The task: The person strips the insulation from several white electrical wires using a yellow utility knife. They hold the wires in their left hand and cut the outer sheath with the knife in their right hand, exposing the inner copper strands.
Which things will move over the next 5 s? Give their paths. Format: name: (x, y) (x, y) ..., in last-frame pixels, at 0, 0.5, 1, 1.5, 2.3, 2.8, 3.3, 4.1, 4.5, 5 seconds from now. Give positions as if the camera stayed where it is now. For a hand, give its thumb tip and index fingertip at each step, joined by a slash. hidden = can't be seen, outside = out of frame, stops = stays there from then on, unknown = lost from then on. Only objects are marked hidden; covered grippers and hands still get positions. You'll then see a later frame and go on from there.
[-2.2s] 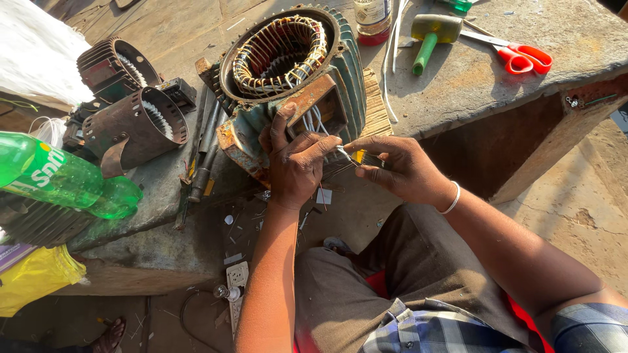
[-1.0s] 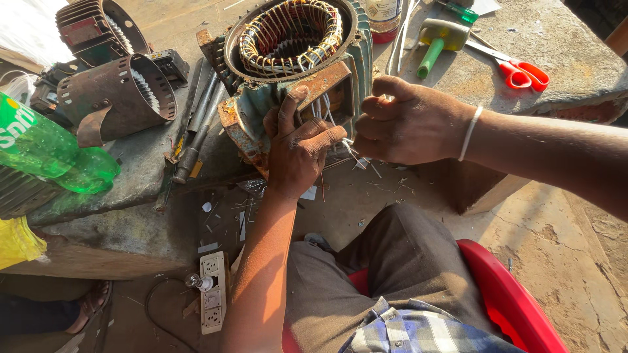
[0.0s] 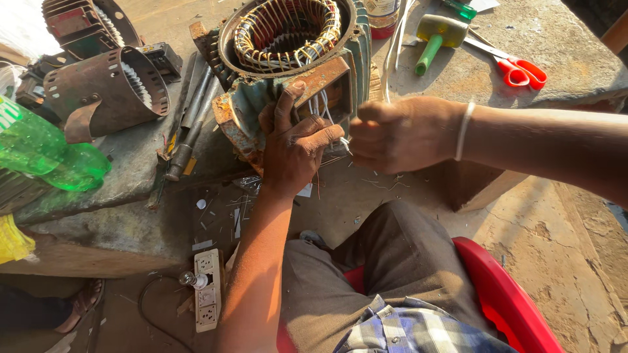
yellow utility knife: hidden (383, 145) (384, 152) (390, 144) (387, 161) (399, 198) (391, 193) (383, 179) (405, 191) (370, 140)
right hand: (380, 144)/(385, 147) (376, 153)/(395, 137) (358, 160)/(377, 153) (385, 157)/(380, 126) (372, 149)/(361, 129) (390, 156)/(372, 134) (384, 142)/(371, 132) (363, 151)/(353, 131) (412, 126)/(401, 116) (361, 157)/(351, 130)

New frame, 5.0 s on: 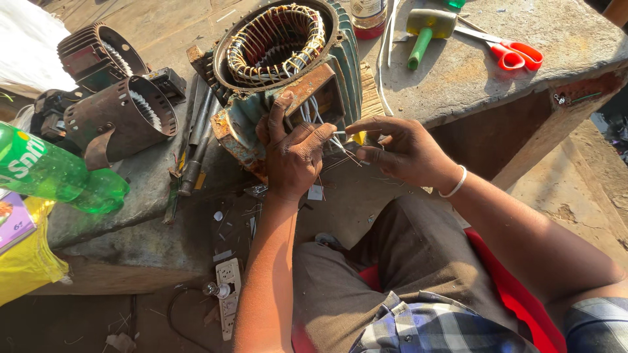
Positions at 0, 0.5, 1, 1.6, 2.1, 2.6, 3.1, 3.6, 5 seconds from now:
yellow utility knife: (365, 139) (428, 128) (372, 139) (400, 151) (341, 129) (331, 144) (323, 143) (429, 86) (367, 215)
bunch of white electrical wires: (335, 138) (335, 140) (337, 141) (333, 139) (324, 139) (310, 114) (304, 114) (296, 108) (334, 146)
left hand: (321, 136)/(333, 132) (318, 138)/(334, 134) (319, 139)/(333, 136) (321, 133)/(327, 126) (314, 132)/(315, 124) (312, 139)/(310, 122) (299, 139)/(309, 122) (301, 145)/(301, 133) (317, 145)/(334, 132)
right hand: (358, 156)/(346, 132) (420, 135)/(414, 105) (355, 159)/(369, 139) (382, 156)/(391, 150) (343, 145)/(324, 115) (328, 158)/(312, 147) (333, 152)/(309, 148) (338, 155)/(319, 145) (355, 177)/(349, 150)

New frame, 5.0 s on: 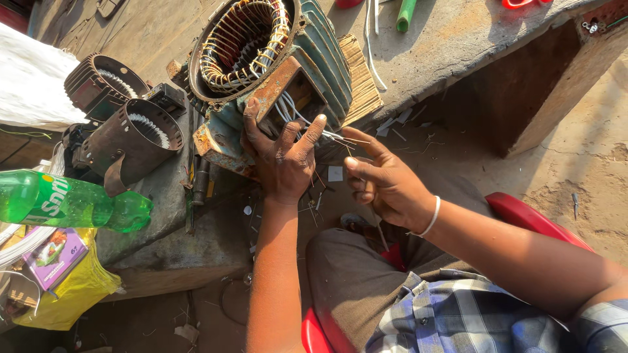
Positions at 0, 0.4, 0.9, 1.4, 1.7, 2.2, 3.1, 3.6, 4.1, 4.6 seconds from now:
yellow utility knife: (371, 201) (399, 194) (460, 170) (463, 170) (463, 170) (448, 138) (366, 103) (322, 119) (340, 136) (351, 60)
bunch of white electrical wires: (326, 134) (328, 134) (304, 127) (300, 127) (301, 128) (304, 127) (308, 125) stops
left hand: (310, 136)/(324, 120) (310, 132)/(324, 119) (286, 171)/(300, 152) (284, 153)/(293, 146) (288, 154)/(296, 145) (292, 127)/(288, 112) (293, 130)/(293, 113) (299, 119)/(299, 106) (297, 121)/(305, 109) (290, 98)/(297, 80)
right hand: (351, 165)/(344, 135) (390, 129)/(381, 114) (435, 132)/(427, 122) (439, 129)/(431, 122) (438, 131)/(431, 125) (430, 124)/(421, 112) (363, 118)/(350, 83) (315, 139)/(303, 114) (345, 149)/(339, 131) (353, 68)/(347, 59)

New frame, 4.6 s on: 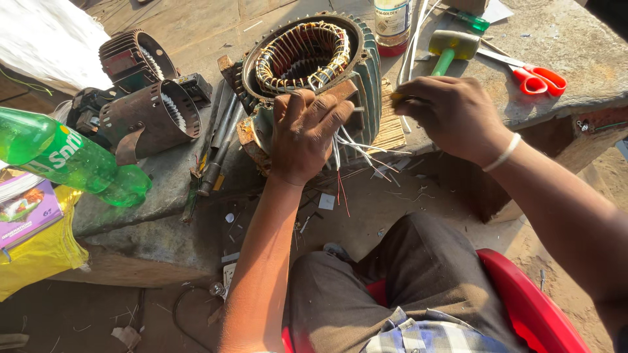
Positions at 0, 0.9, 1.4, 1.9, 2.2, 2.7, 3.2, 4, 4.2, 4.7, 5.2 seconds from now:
yellow utility knife: (400, 99) (513, 81) (434, 94) (435, 119) (436, 119) (437, 119) (404, 202) (445, 225) (404, 200) (419, 199) (407, 201)
bunch of white electrical wires: (345, 143) (355, 147) (356, 145) (360, 146) stops
left hand: (336, 117)/(349, 103) (341, 120)/(352, 114) (343, 130)/(352, 120) (338, 128)/(353, 120) (340, 128)/(354, 120) (340, 128)/(354, 120) stops
right hand: (400, 106)/(396, 97) (414, 160)/(421, 149) (361, 138)/(372, 128) (387, 150)/(395, 160) (391, 147)/(403, 133) (375, 158)/(392, 151) (391, 172)/(380, 147) (440, 169)/(414, 155) (393, 148)/(371, 139) (415, 142)/(407, 135) (394, 142)/(374, 130)

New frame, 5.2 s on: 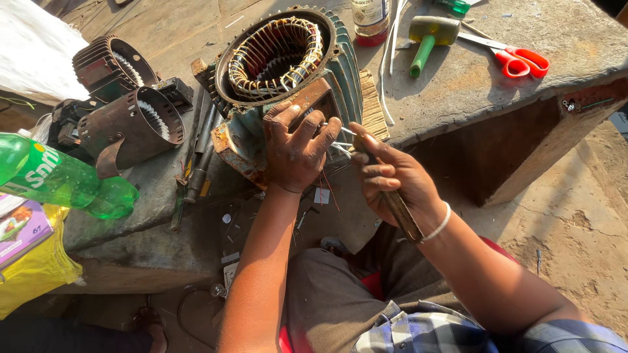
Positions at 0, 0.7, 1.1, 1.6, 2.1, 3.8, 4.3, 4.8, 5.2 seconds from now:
yellow utility knife: (391, 196) (425, 156) (365, 155) (403, 169) (401, 172) hidden hidden hidden (389, 23)
bunch of white electrical wires: (341, 145) (339, 143) (334, 141) (340, 142) (342, 141) (335, 146) (330, 139) stops
left hand: (324, 127)/(335, 120) (326, 121)/(330, 112) (325, 122)/(329, 109) (323, 121)/(332, 110) (329, 119)/(333, 111) (340, 112)/(348, 101) (318, 121)/(318, 113) (322, 118)/(318, 112) (322, 117)/(318, 112)
right hand: (373, 137)/(353, 126) (408, 140)/(399, 114) (345, 142)/(339, 121) (391, 145)/(383, 113) (404, 116)/(398, 95) (387, 135)/(380, 122) (363, 102)/(348, 100) (357, 107)/(373, 115) (361, 89)/(366, 95)

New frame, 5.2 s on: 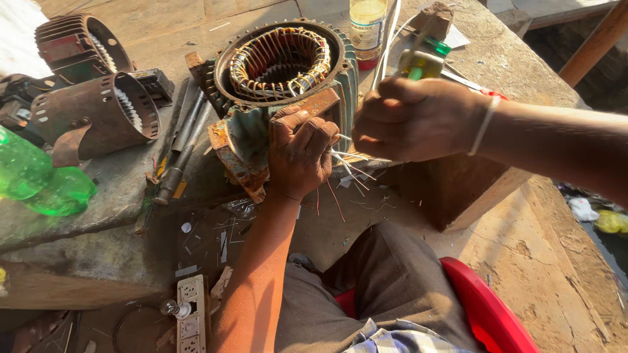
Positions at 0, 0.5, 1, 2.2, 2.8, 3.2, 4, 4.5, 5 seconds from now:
yellow utility knife: (417, 54) (463, 87) (419, 153) (389, 149) (411, 141) (359, 143) (371, 140) (403, 134) (428, 173)
left hand: (335, 134)/(333, 128) (334, 135)/(334, 129) (330, 133)/(332, 130) (324, 132)/(331, 126) (323, 134)/(332, 126) (324, 137)/(333, 124) (328, 137)/(333, 127) (327, 138)/(333, 132) (346, 144)/(335, 135)
right hand: (379, 111)/(386, 117) (376, 161)/(390, 135) (391, 161)/(405, 154) (380, 164)/(376, 129) (389, 157)/(391, 130) (350, 158)/(348, 136) (338, 144)/(359, 148) (345, 151)/(367, 148) (397, 181)/(416, 173)

